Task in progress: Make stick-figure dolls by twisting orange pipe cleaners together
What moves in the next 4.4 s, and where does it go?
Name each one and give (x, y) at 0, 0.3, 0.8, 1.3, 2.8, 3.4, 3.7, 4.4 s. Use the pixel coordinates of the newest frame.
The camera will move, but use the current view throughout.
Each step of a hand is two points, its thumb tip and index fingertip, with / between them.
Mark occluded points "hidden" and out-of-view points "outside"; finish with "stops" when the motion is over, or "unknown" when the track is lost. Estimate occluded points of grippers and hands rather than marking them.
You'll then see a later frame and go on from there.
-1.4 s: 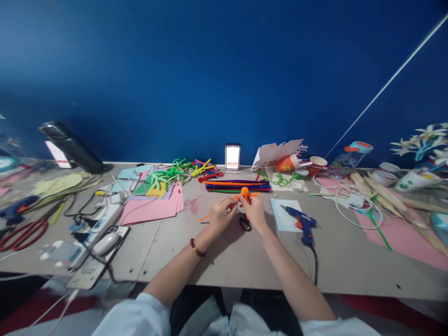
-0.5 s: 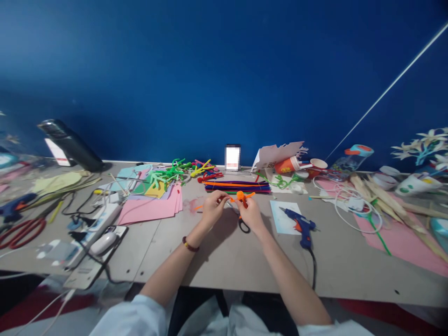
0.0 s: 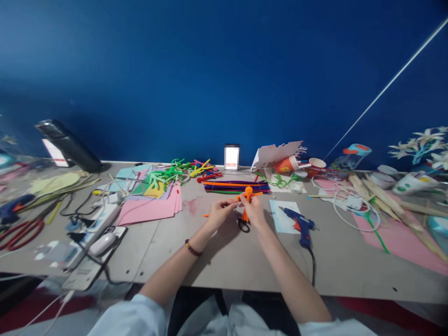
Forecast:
left hand: (239, 204)/(237, 205) (238, 205)/(237, 206) (232, 201)/(230, 203) (237, 204)/(235, 206) (238, 204)/(239, 206) (230, 197)/(230, 199) (229, 196)/(230, 200) (235, 202)/(236, 202)
right hand: (240, 194)/(240, 197) (238, 196)/(239, 198) (235, 197)/(237, 198) (237, 196)/(238, 200) (239, 195)/(241, 199) (235, 198)/(236, 202) (235, 199)/(238, 206) (246, 191)/(239, 195)

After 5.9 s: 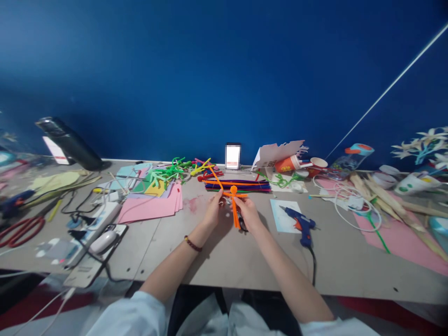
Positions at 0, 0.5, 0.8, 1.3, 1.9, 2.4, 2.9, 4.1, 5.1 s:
orange pipe cleaner doll: (234, 198) (245, 198) (243, 199) (245, 199) (248, 198) (247, 199) (248, 199) (229, 195) (225, 197)
small black scissors: (243, 225) (243, 225) (243, 225) (243, 225) (243, 225) (243, 225) (243, 225) (243, 225) (242, 213)
left hand: (222, 189)/(225, 198) (230, 193)/(235, 198) (232, 194)/(230, 196) (231, 194)/(229, 197) (236, 202)/(235, 203) (236, 207)/(236, 206) (238, 203)/(234, 197) (216, 186)/(217, 188) (219, 187)/(217, 187)
right hand: (234, 197)/(234, 197) (234, 197)/(234, 196) (232, 199)/(232, 197) (234, 198)/(233, 199) (237, 196)/(240, 201) (238, 195)/(246, 203) (238, 195)/(243, 201) (237, 196)/(234, 206) (246, 214)/(248, 214)

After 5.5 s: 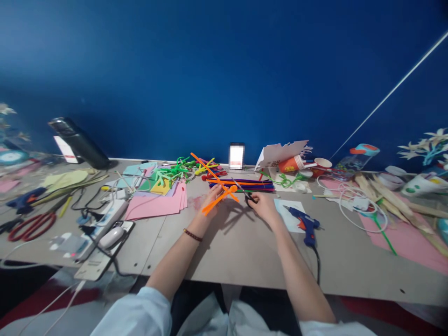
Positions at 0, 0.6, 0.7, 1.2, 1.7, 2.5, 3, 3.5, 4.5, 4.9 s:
orange pipe cleaner doll: (226, 194) (229, 198) (229, 198) (232, 201) stops
small black scissors: (247, 195) (249, 196) (249, 196) (250, 197) (247, 199) (247, 203) (247, 204) (246, 204) (244, 209) (244, 207)
left hand: (223, 185)/(222, 186) (228, 191)/(224, 189) (228, 190)/(224, 189) (231, 193)/(220, 193) (232, 194)/(220, 194) (233, 195)/(220, 194) (232, 195)/(224, 193) (232, 195)/(222, 193) (231, 195)/(222, 193) (232, 194)/(228, 193)
right hand: (247, 201)/(250, 201) (249, 200)/(251, 194) (250, 200)/(251, 194) (250, 201)/(250, 195) (247, 204)/(247, 202) (247, 207)/(253, 212) (242, 207)/(253, 212) (239, 208)/(246, 213) (238, 206)/(243, 216) (237, 204)/(242, 214)

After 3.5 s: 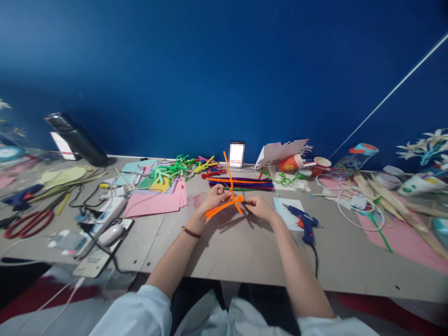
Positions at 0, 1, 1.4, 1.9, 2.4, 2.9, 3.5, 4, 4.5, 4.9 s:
left hand: (232, 193)/(222, 192) (231, 193)/(222, 191) (232, 192)/(228, 192) (233, 193)/(230, 196) (233, 193)/(228, 198) (232, 193)/(229, 197) (232, 192)/(230, 197) (233, 194)/(233, 198) (233, 194)/(233, 198) (230, 190)/(228, 193)
right hand: (239, 206)/(246, 212) (238, 204)/(243, 214) (237, 202)/(242, 212) (237, 203)/(244, 212) (237, 204)/(248, 212) (237, 202)/(243, 212) (236, 201)/(243, 212) (237, 200)/(241, 212) (237, 200)/(241, 211) (239, 196)/(241, 206)

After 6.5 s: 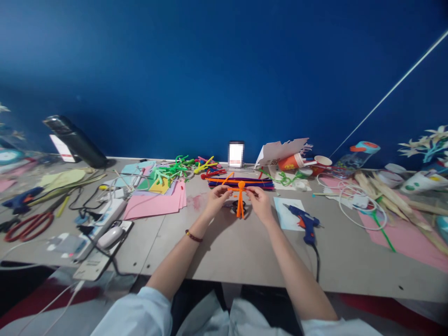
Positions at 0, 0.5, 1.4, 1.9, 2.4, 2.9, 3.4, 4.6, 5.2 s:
orange pipe cleaner doll: (241, 193) (242, 193) (241, 192) (240, 191) (233, 193) (217, 182) (213, 180) hidden (261, 197)
orange pipe cleaner offcut: (228, 177) (228, 177) (228, 177) (228, 177) (228, 177) (228, 177) (228, 177) (255, 163) (257, 160)
left hand: (233, 191)/(231, 191) (232, 190)/(231, 192) (230, 189)/(230, 193) (227, 187)/(229, 191) (238, 194)/(238, 197) (219, 184)/(221, 192) (214, 184)/(217, 188) unknown
right hand: (248, 191)/(245, 190) (249, 189)/(249, 185) (253, 187)/(253, 185) (252, 187)/(253, 187) (245, 190)/(247, 191) (246, 191)/(245, 190) (235, 194)/(228, 190) (267, 163)/(269, 164) (270, 162)/(274, 163)

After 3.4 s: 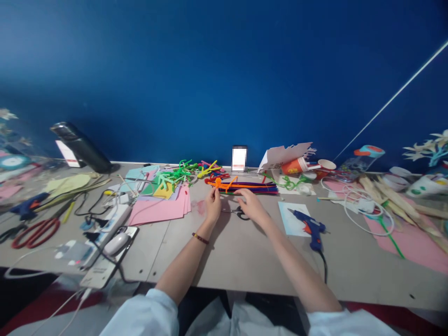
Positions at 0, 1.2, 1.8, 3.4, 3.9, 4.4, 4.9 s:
orange pipe cleaner doll: (218, 185) hidden (266, 202) (214, 167) (260, 193) (275, 217) (265, 206)
orange pipe cleaner offcut: (232, 183) (260, 168) (261, 165) (362, 170) (271, 171) (279, 158) (263, 163)
right hand: (239, 199)/(233, 194) (271, 168)/(274, 168) (274, 167)/(278, 167) (371, 166)/(364, 167) (294, 160)/(291, 165) (278, 162)/(276, 160) (264, 167)/(262, 165)

